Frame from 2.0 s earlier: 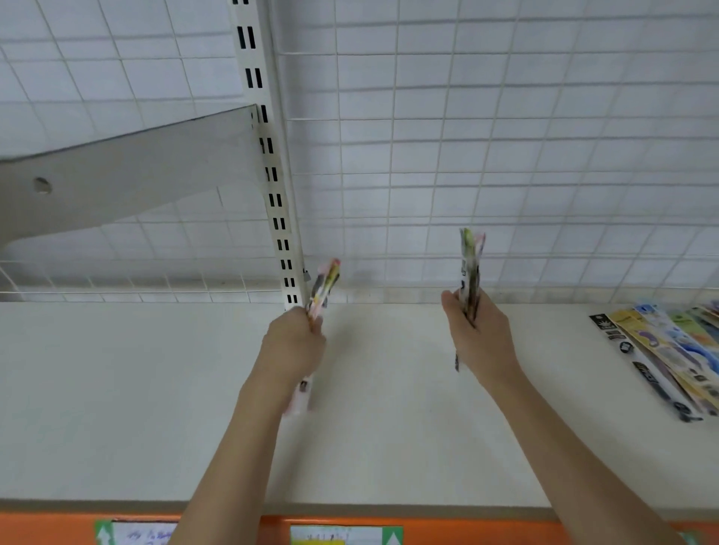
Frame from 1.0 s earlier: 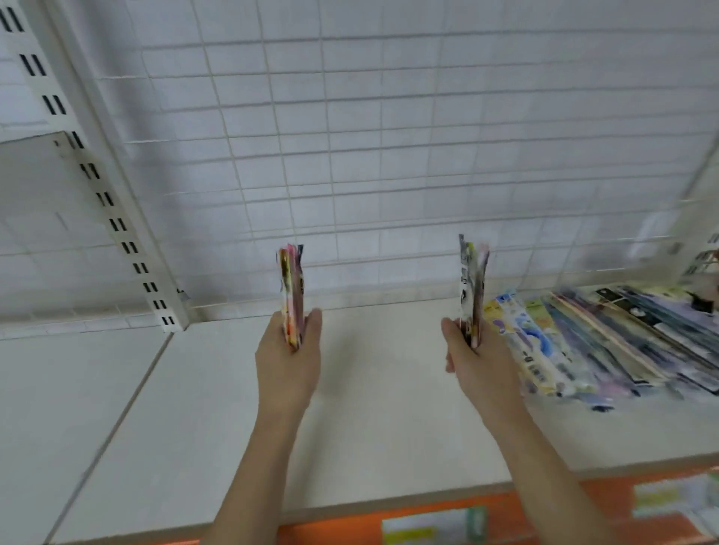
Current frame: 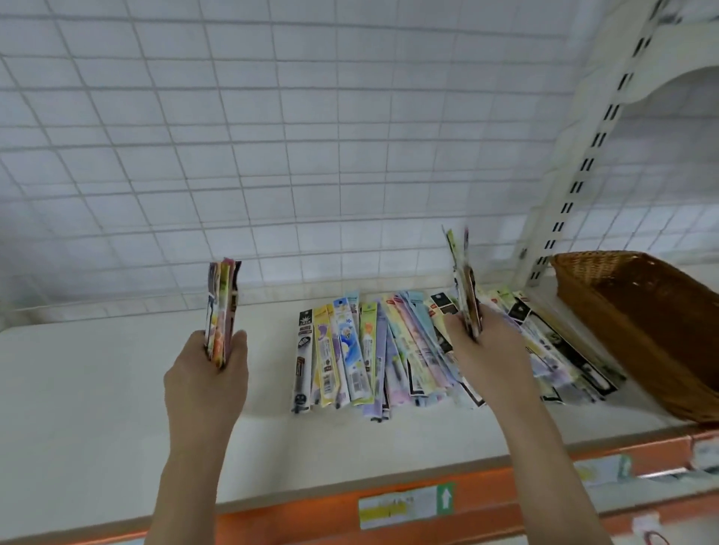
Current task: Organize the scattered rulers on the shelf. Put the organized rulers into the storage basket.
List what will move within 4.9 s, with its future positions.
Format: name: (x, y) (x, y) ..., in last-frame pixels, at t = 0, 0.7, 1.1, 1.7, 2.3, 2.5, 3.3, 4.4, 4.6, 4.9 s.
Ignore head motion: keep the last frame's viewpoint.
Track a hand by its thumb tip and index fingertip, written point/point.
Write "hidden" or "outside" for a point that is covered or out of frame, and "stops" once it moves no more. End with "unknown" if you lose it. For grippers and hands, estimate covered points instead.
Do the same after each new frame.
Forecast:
bunch of pink and orange ruler packs: (221, 317) (546, 305) (626, 284) (684, 293) (669, 329) (678, 338) (665, 347) stops
bunch of black, green and pink ruler packs: (466, 292) (693, 271) (699, 310) (701, 349) stops
bunch of blue and yellow ruler packs: (335, 354) (335, 354) (335, 354) (335, 354) (335, 354) (335, 354) (335, 354) (345, 342) (351, 341) (352, 344)
left hand: (236, 328)/(230, 361) (533, 308)/(549, 345) (612, 283)/(622, 316) (700, 278)/(652, 262) (677, 340)/(618, 296) (683, 337)/(619, 292) (624, 300)/(606, 306) (370, 339)/(319, 322) (369, 340)/(332, 336) (365, 343)/(344, 351)
right hand: (451, 310)/(462, 335) (686, 290)/(691, 296) (689, 326)/(699, 308) (714, 293)/(711, 285) outside/(715, 286) outside/(717, 286) (707, 293)/(687, 286) (486, 323)/(488, 317) (480, 321)/(484, 309) (480, 328)/(491, 314)

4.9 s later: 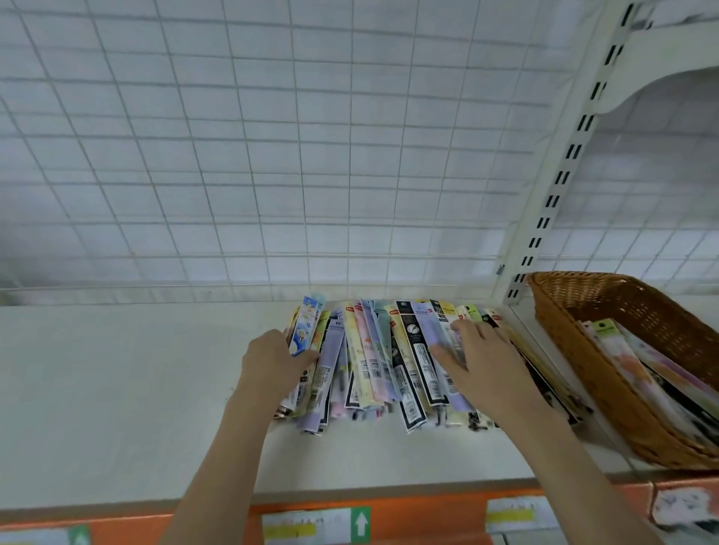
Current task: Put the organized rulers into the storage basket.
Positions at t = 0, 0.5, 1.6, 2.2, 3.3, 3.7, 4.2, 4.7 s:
bunch of blue and yellow ruler packs: (301, 348) (297, 352) (282, 311) (324, 296) (622, 296) (632, 342) (654, 374) (641, 376)
bunch of lavender and black ruler packs: (436, 354) (436, 354) (443, 332) (538, 287) (699, 389) stops
left hand: (314, 349)/(290, 355) (321, 355)/(283, 340) (286, 331)/(277, 305) (335, 313)/(323, 295) (654, 306)/(621, 289) (662, 347)/(623, 316) (693, 361)/(630, 326) (551, 353)/(536, 351)
right hand: (433, 343)/(451, 329) (428, 333)/(445, 324) (438, 333)/(447, 332) (508, 282)/(522, 285) (718, 341)/(704, 333) outside outside (685, 311)/(662, 315)

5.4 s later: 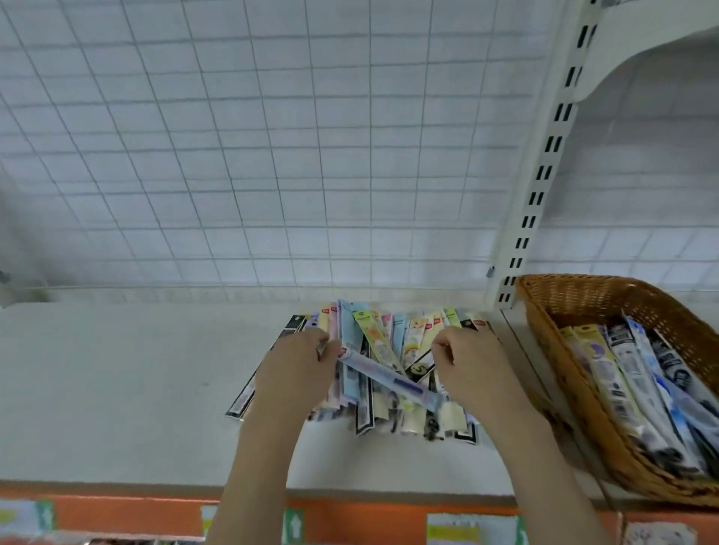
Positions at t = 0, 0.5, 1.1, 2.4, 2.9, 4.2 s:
bunch of lavender and pale blue ruler packs: (326, 365) (326, 365) (326, 365) (329, 356) (326, 361) (295, 338)
bunch of green and yellow ruler packs: (494, 365) (494, 365) (494, 365) (481, 369) (487, 377) (482, 342)
left hand: (331, 334)/(328, 344) (293, 331)/(290, 326) (292, 333)/(284, 323) (345, 344)/(298, 330) (350, 351)/(307, 348) (313, 340)/(303, 327)
right hand: (440, 339)/(436, 352) (352, 353)/(390, 345) (405, 338)/(435, 353) (436, 349)/(488, 327) (450, 351)/(489, 347) (451, 350)/(481, 331)

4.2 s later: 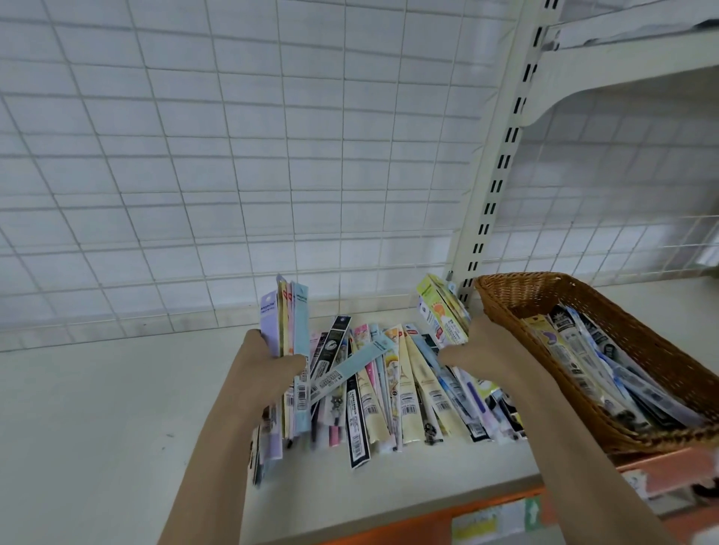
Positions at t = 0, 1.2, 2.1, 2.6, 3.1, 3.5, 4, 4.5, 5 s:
bunch of lavender and pale blue ruler packs: (281, 365) (467, 339) (562, 341) (563, 340) (569, 359) (577, 358) stops
bunch of green and yellow ruler packs: (463, 343) (666, 320) (625, 352) stops
left hand: (298, 364)/(283, 352) (472, 335)/(461, 326) (581, 323)/(550, 311) (593, 317)/(535, 286) (609, 344)/(562, 322) (556, 295)/(541, 297) (371, 380)/(380, 387) (285, 352)/(274, 348) (313, 353)/(305, 354)
right hand: (439, 355)/(459, 332) (650, 317)/(666, 282) (679, 308)/(662, 316) (647, 348)/(636, 345) (650, 351)/(635, 340) (662, 302)/(645, 292) (530, 325)/(514, 314) (430, 353)/(426, 345) (435, 351)/(438, 334)

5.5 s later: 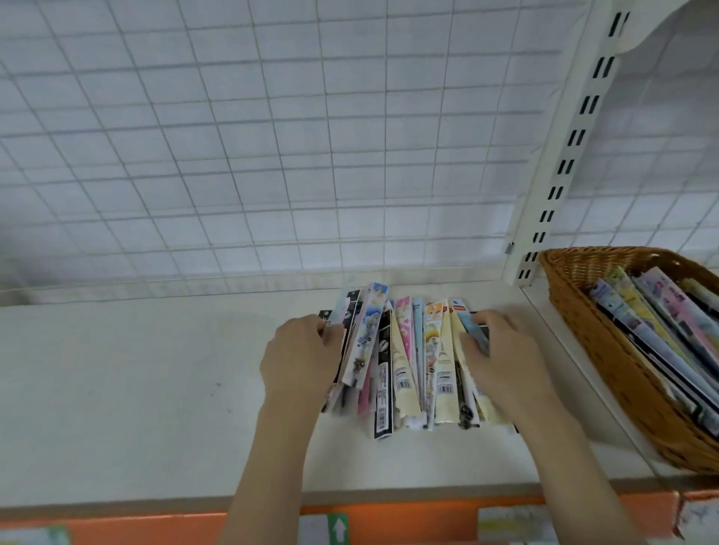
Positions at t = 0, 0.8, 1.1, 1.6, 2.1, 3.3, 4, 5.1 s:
bunch of pink, black and blue cartoon ruler packs: (353, 354) (370, 351) (380, 350) (383, 348) (337, 350) (277, 337) (259, 332) (593, 297)
bunch of cream ruler packs: (449, 365) (449, 365) (449, 365) (449, 365) (446, 361) (416, 335) (402, 356) (698, 337)
single pale purple ruler pack: hidden hidden hidden hidden (358, 382) (358, 382) (403, 393) outside
left hand: (327, 323)/(320, 347) (373, 336)/(349, 332) (420, 338)/(350, 322) (387, 351)/(371, 344) (337, 352)/(324, 341) (290, 340)/(282, 328) (266, 338)/(261, 322) (575, 302)/(560, 279)
right hand: (465, 331)/(469, 316) (469, 340)/(475, 332) (469, 342)/(474, 338) (460, 340)/(475, 330) (442, 337)/(478, 324) (392, 329)/(403, 305) (381, 356)/(391, 332) (684, 323)/(709, 271)

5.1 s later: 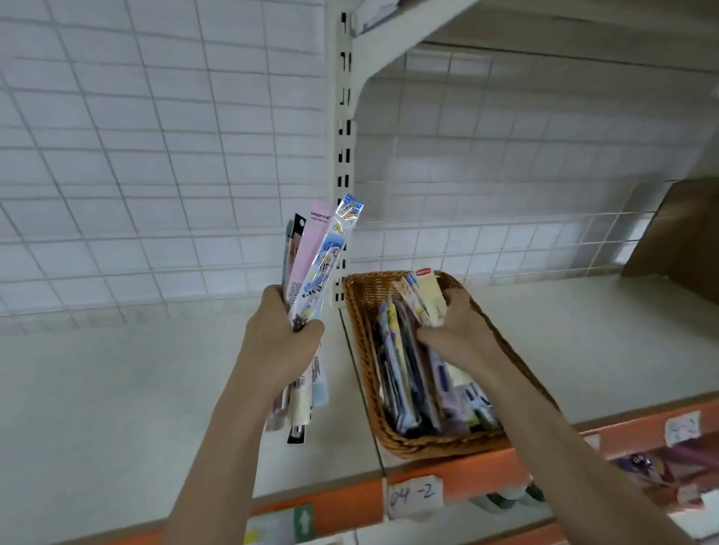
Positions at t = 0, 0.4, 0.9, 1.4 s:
bunch of pink, black and blue cartoon ruler packs: (303, 315) (339, 317) (427, 319) (434, 345)
bunch of cream ruler packs: (444, 343) (443, 354) (461, 352) (461, 352)
left hand: (312, 320)/(303, 300) (354, 312)/(347, 302) (437, 299)/(403, 236) (442, 338)/(403, 270)
right hand: (419, 331)/(445, 288) (426, 312)/(427, 307) (521, 321)/(511, 315) (511, 352)/(503, 340)

